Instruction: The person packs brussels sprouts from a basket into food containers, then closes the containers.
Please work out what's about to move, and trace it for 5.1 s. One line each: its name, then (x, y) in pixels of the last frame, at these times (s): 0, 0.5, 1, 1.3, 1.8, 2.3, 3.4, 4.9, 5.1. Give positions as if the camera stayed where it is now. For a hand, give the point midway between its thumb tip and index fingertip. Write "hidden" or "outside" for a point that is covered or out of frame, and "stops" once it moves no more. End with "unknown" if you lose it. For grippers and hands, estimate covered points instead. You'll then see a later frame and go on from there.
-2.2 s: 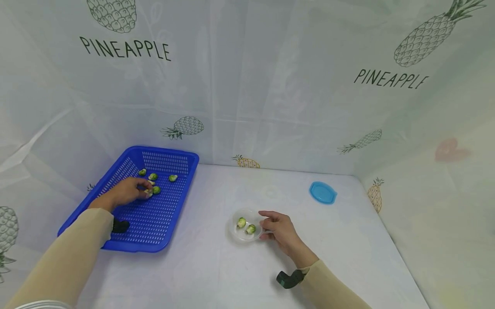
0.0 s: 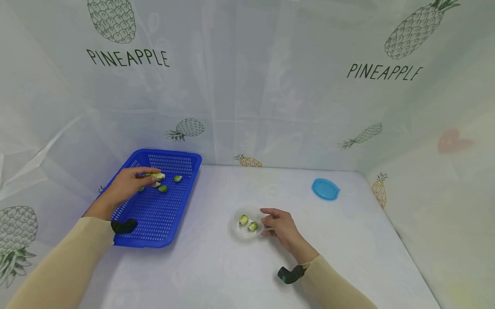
pale green brussels sprout: (159, 176) (166, 176) (181, 180) (192, 187) (212, 200) (229, 211) (248, 223) (244, 231) (244, 231)
left hand: (156, 175) (164, 177) (177, 181) (188, 188) (210, 201) (229, 213) (248, 226) (250, 225) (247, 219)

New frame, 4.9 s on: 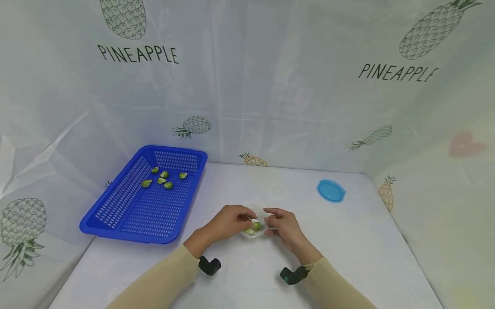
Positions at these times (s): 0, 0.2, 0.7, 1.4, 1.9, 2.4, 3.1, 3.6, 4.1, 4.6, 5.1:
left hand: (255, 225) (252, 218) (236, 201) (199, 177) (177, 168) (168, 175) (167, 182) (167, 185) (167, 188) (167, 192) (170, 185)

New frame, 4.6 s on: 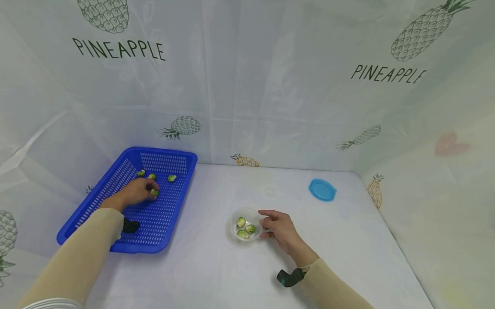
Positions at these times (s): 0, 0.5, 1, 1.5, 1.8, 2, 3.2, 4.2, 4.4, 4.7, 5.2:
green brussels sprout: (154, 193) (155, 185) (153, 179) (158, 179) (167, 178) (173, 178) (218, 202) (245, 215) stops
left hand: (154, 196) (158, 189) (154, 181) (156, 179) (163, 177) (168, 178) (218, 204) (246, 217) stops

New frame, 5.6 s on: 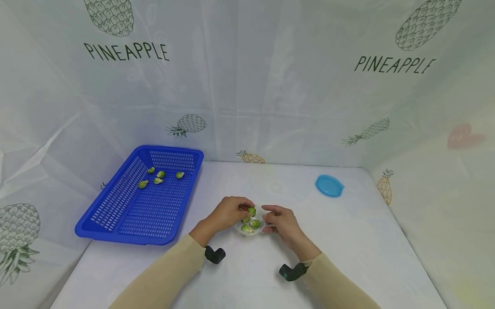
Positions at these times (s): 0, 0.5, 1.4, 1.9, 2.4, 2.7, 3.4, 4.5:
left hand: (253, 214) (253, 214) (253, 213) (252, 211) (251, 206) (246, 200) (231, 192) (202, 177)

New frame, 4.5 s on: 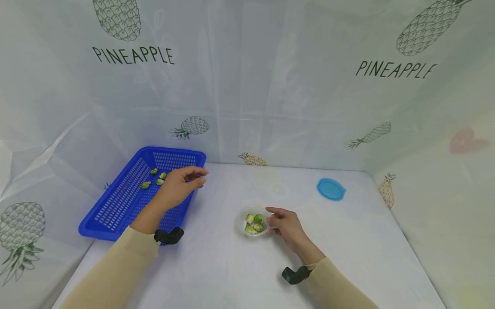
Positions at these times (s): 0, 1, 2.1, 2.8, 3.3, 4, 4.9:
left hand: (205, 178) (177, 161) (179, 173) (182, 177) (183, 180) (183, 179) (179, 172)

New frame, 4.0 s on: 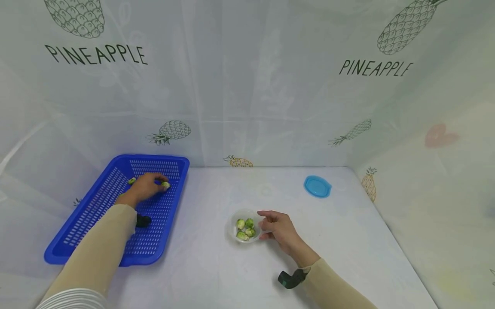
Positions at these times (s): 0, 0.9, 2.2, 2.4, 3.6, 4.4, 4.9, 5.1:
green brussels sprout: (165, 185) (161, 181) (159, 181) (161, 182) (196, 193) (216, 206) (227, 215) (230, 219)
left hand: (164, 187) (159, 180) (155, 183) (158, 183) (195, 194) (216, 207) (227, 217) (231, 220)

